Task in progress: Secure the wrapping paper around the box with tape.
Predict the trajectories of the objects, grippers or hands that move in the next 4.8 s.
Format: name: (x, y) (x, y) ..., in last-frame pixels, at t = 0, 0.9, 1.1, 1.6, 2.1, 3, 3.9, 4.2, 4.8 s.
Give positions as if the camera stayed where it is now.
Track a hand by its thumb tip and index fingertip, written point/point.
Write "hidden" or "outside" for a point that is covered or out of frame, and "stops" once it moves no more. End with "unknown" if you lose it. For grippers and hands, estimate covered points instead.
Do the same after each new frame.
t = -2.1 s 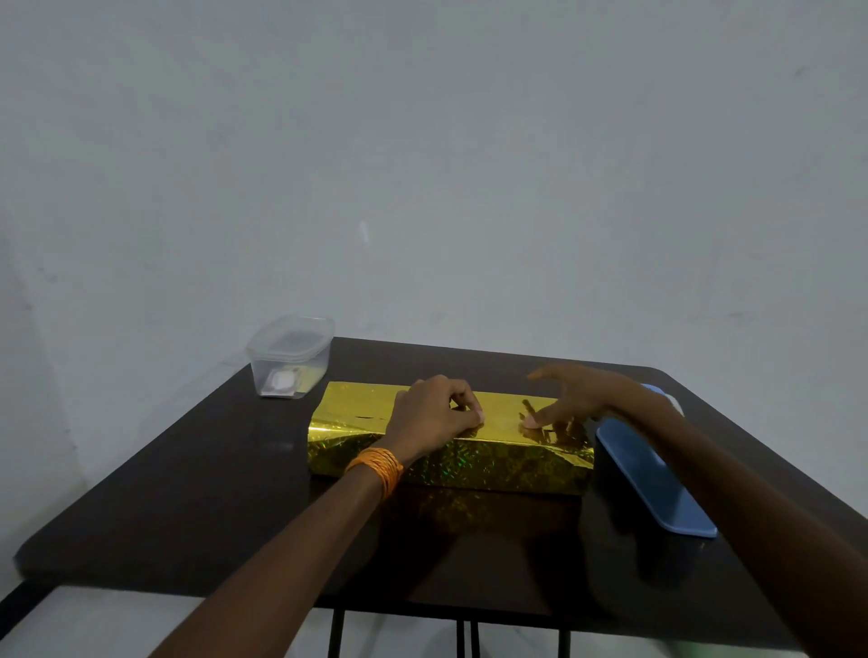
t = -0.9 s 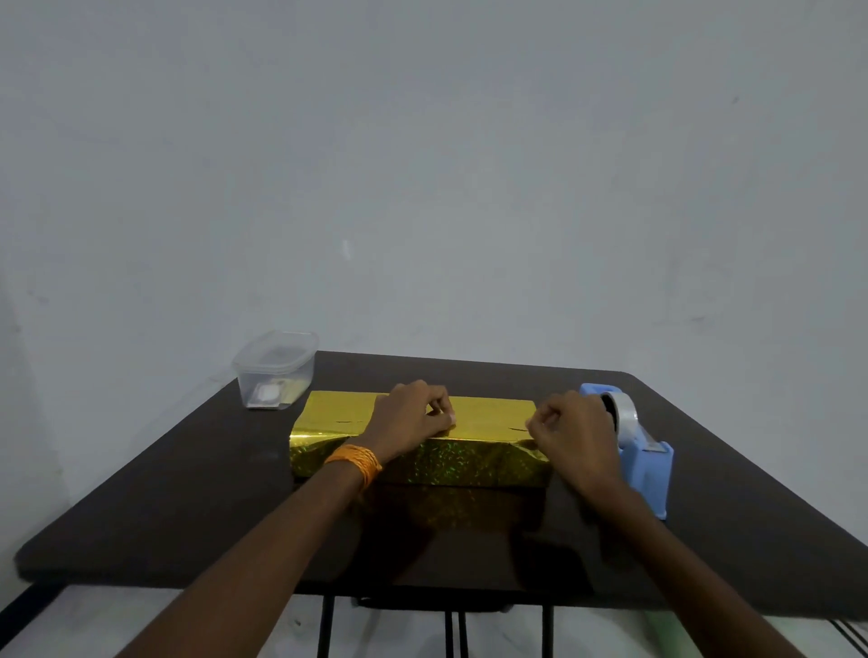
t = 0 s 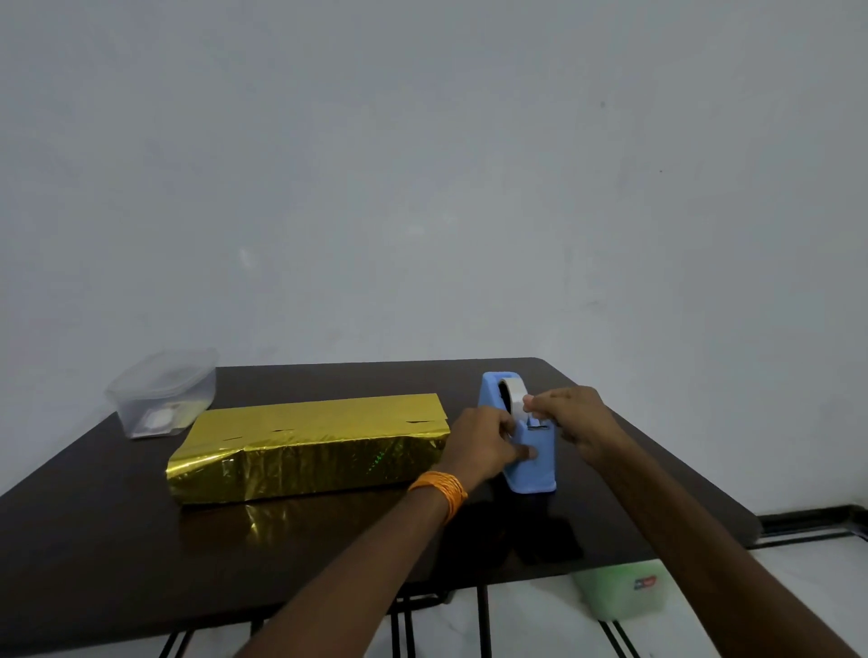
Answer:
box wrapped in gold foil paper: (309, 446) (309, 446) (309, 446) (309, 446) (321, 453) (331, 447) (330, 448) (338, 447) (330, 449)
piece of clear tape: hidden (551, 463) (535, 451) (364, 401) (263, 388) hidden hidden hidden hidden
left hand: (535, 449)/(512, 434) (535, 451)/(514, 429) (490, 427)/(502, 411) (369, 399)/(366, 402) (261, 385)/(252, 395) (270, 417)/(257, 430) (235, 401)/(194, 401) (277, 421)/(227, 396) (196, 426)/(195, 394)
right hand: (525, 403)/(530, 415) (552, 465)/(569, 488) (540, 429)/(529, 454) (388, 369)/(362, 414) (320, 422)/(318, 419) stops

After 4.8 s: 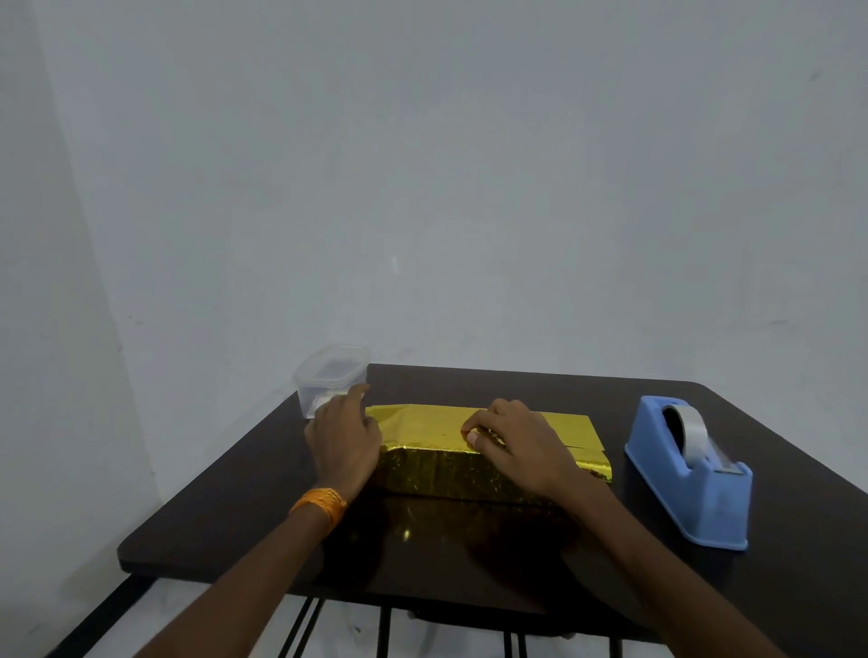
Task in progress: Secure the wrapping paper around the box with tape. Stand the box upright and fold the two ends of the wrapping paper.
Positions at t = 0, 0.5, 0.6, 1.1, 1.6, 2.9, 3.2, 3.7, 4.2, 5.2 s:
box wrapped in gold foil paper: (479, 453) (479, 450) (479, 451) (480, 461) (499, 390) (510, 402) stops
left hand: (364, 414)/(364, 386) (461, 394)/(443, 413) (461, 391)/(427, 425) (438, 402)/(453, 433) (452, 379)/(453, 344) (498, 378)/(466, 337) (504, 382)/(473, 336) (610, 385)/(592, 408) (725, 497)/(689, 479) (719, 498)/(687, 470)
right hand: (471, 430)/(463, 426) (469, 446)/(470, 434) (486, 433)/(490, 435) (532, 452)/(514, 443) (543, 379)/(540, 374) (544, 392)/(543, 358) (545, 387)/(535, 354) (650, 391)/(645, 395) (721, 449)/(726, 471) (734, 492)/(737, 508)

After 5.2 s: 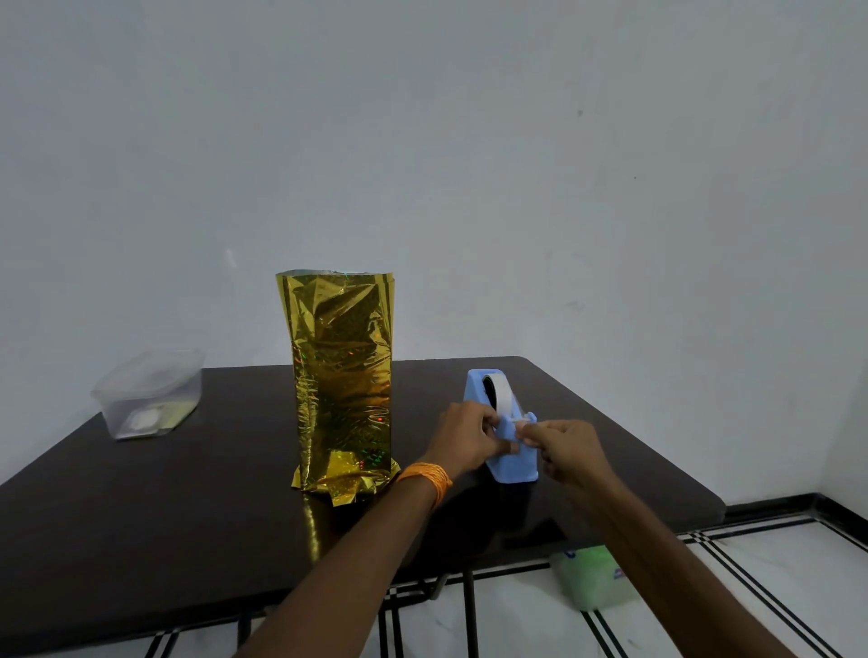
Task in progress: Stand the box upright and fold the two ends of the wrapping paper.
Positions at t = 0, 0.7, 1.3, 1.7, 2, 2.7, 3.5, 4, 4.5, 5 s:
box wrapped in gold foil paper: (342, 384) (342, 384) (342, 384) (341, 396) (339, 398) (340, 397) (343, 402) stops
piece of clear tape: (518, 429) (543, 449) hidden hidden hidden hidden hidden hidden hidden hidden
left hand: (518, 444)/(498, 426) (512, 455)/(498, 427) (389, 275)/(386, 242) (368, 299)/(355, 283) (374, 296)/(347, 302) (340, 282)/(339, 293) (349, 326)/(358, 321) (338, 269)/(350, 273) (353, 326)/(351, 323) (347, 323)/(349, 315)
right hand: (526, 437)/(527, 449) (543, 447)/(550, 470) (424, 346)/(428, 308) (390, 308)/(393, 278) (380, 302)/(375, 284) (357, 321)/(360, 278) (351, 324)/(367, 282) (358, 326)/(367, 286) (355, 326)/(369, 285) (371, 293)/(381, 264)

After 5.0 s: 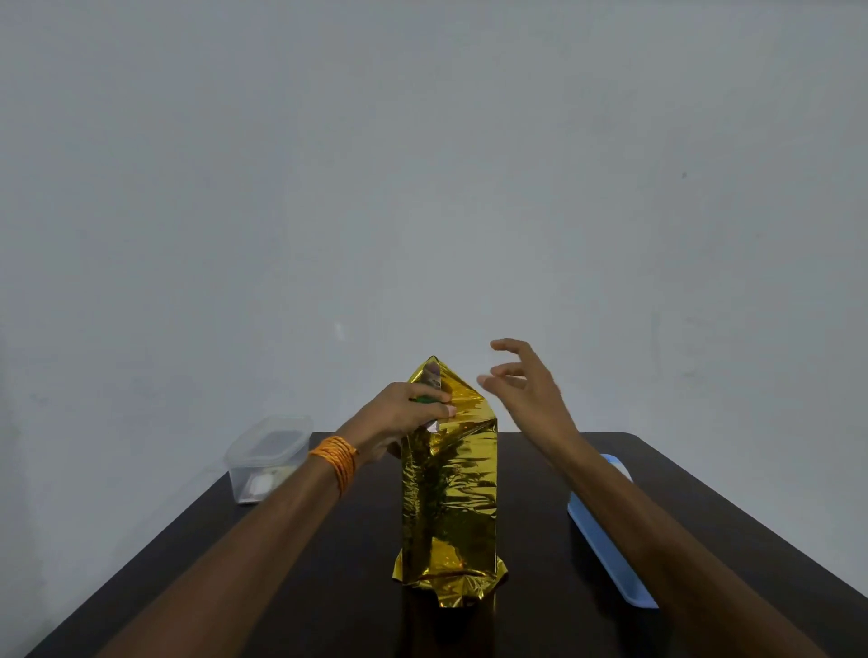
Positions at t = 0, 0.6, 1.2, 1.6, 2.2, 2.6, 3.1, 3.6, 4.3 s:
left hand: (454, 406)/(454, 396) (459, 406)/(455, 395) (463, 408)/(458, 399) (462, 409)/(455, 396) (458, 411)/(456, 397) (460, 408)/(458, 396) (449, 391)/(433, 372) (446, 410)/(400, 356) (421, 398)/(414, 364)
right hand: (479, 376)/(488, 346) (471, 384)/(460, 337) (447, 393)/(435, 352) (453, 401)/(433, 361) (464, 392)/(472, 360) (451, 400)/(457, 399) (455, 401)/(461, 397) (453, 404)/(462, 400) (459, 401)/(468, 410)

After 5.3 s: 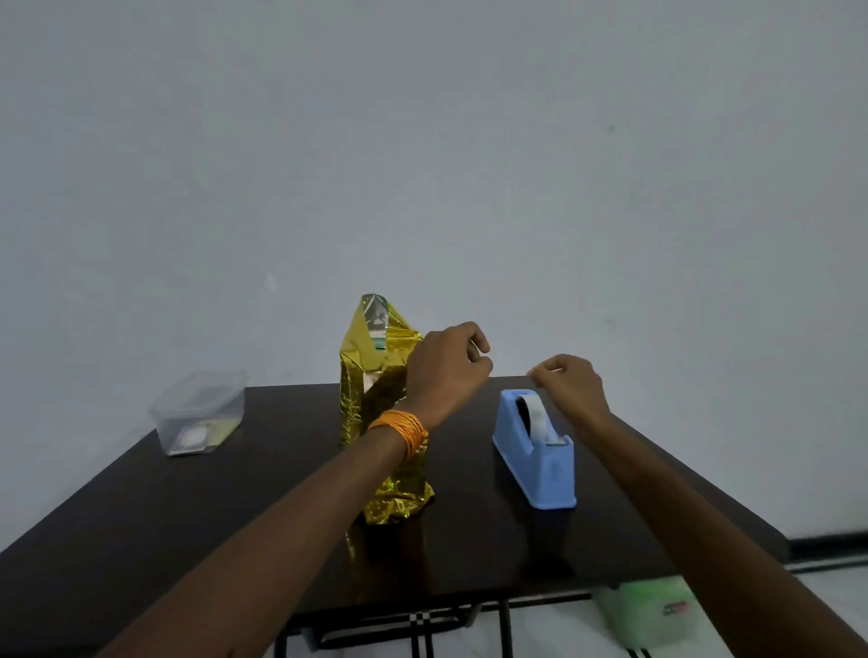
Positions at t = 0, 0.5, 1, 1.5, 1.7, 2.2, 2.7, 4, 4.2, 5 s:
piece of clear tape: hidden hidden hidden hidden hidden (556, 456) (554, 426) (395, 300) (398, 302) (398, 307)
left hand: (479, 359)/(485, 351) (513, 427)/(523, 426) (551, 470)/(523, 463) (556, 470)/(530, 460) (559, 470)/(531, 460) (558, 466)/(534, 454) (492, 416)/(508, 399) (334, 288)/(338, 298) (282, 274)/(293, 267) (313, 324)/(313, 323)
right hand: (533, 375)/(532, 382) (553, 422)/(566, 441) (550, 430)/(559, 436) (544, 421)/(558, 429) (548, 427)/(559, 436) (560, 458)/(570, 474) (557, 423)/(557, 426) (409, 328)/(392, 297) stops

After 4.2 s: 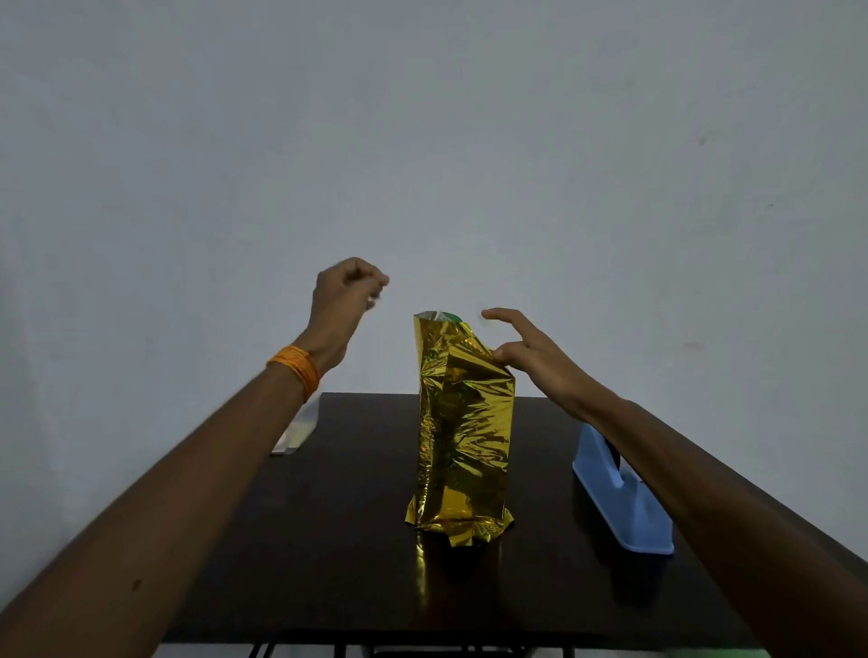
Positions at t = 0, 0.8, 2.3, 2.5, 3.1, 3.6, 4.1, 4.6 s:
piece of clear tape: (486, 320) (486, 325) (497, 321) (490, 318) (487, 318) (488, 309) (519, 311) (498, 331)
left hand: (376, 290)/(388, 283) (401, 338)/(401, 337) (457, 359)/(466, 357) (455, 364)/(467, 353) (458, 363)/(470, 355) (453, 345)/(462, 358) (452, 354)/(465, 365) (459, 364)/(476, 360)
right hand: (497, 347)/(483, 316) (497, 350)/(482, 319) (499, 354)/(493, 318) (499, 361)/(485, 317) (494, 351)/(483, 315) (470, 366)/(482, 304) (505, 342)/(512, 301) (500, 341)/(494, 327)

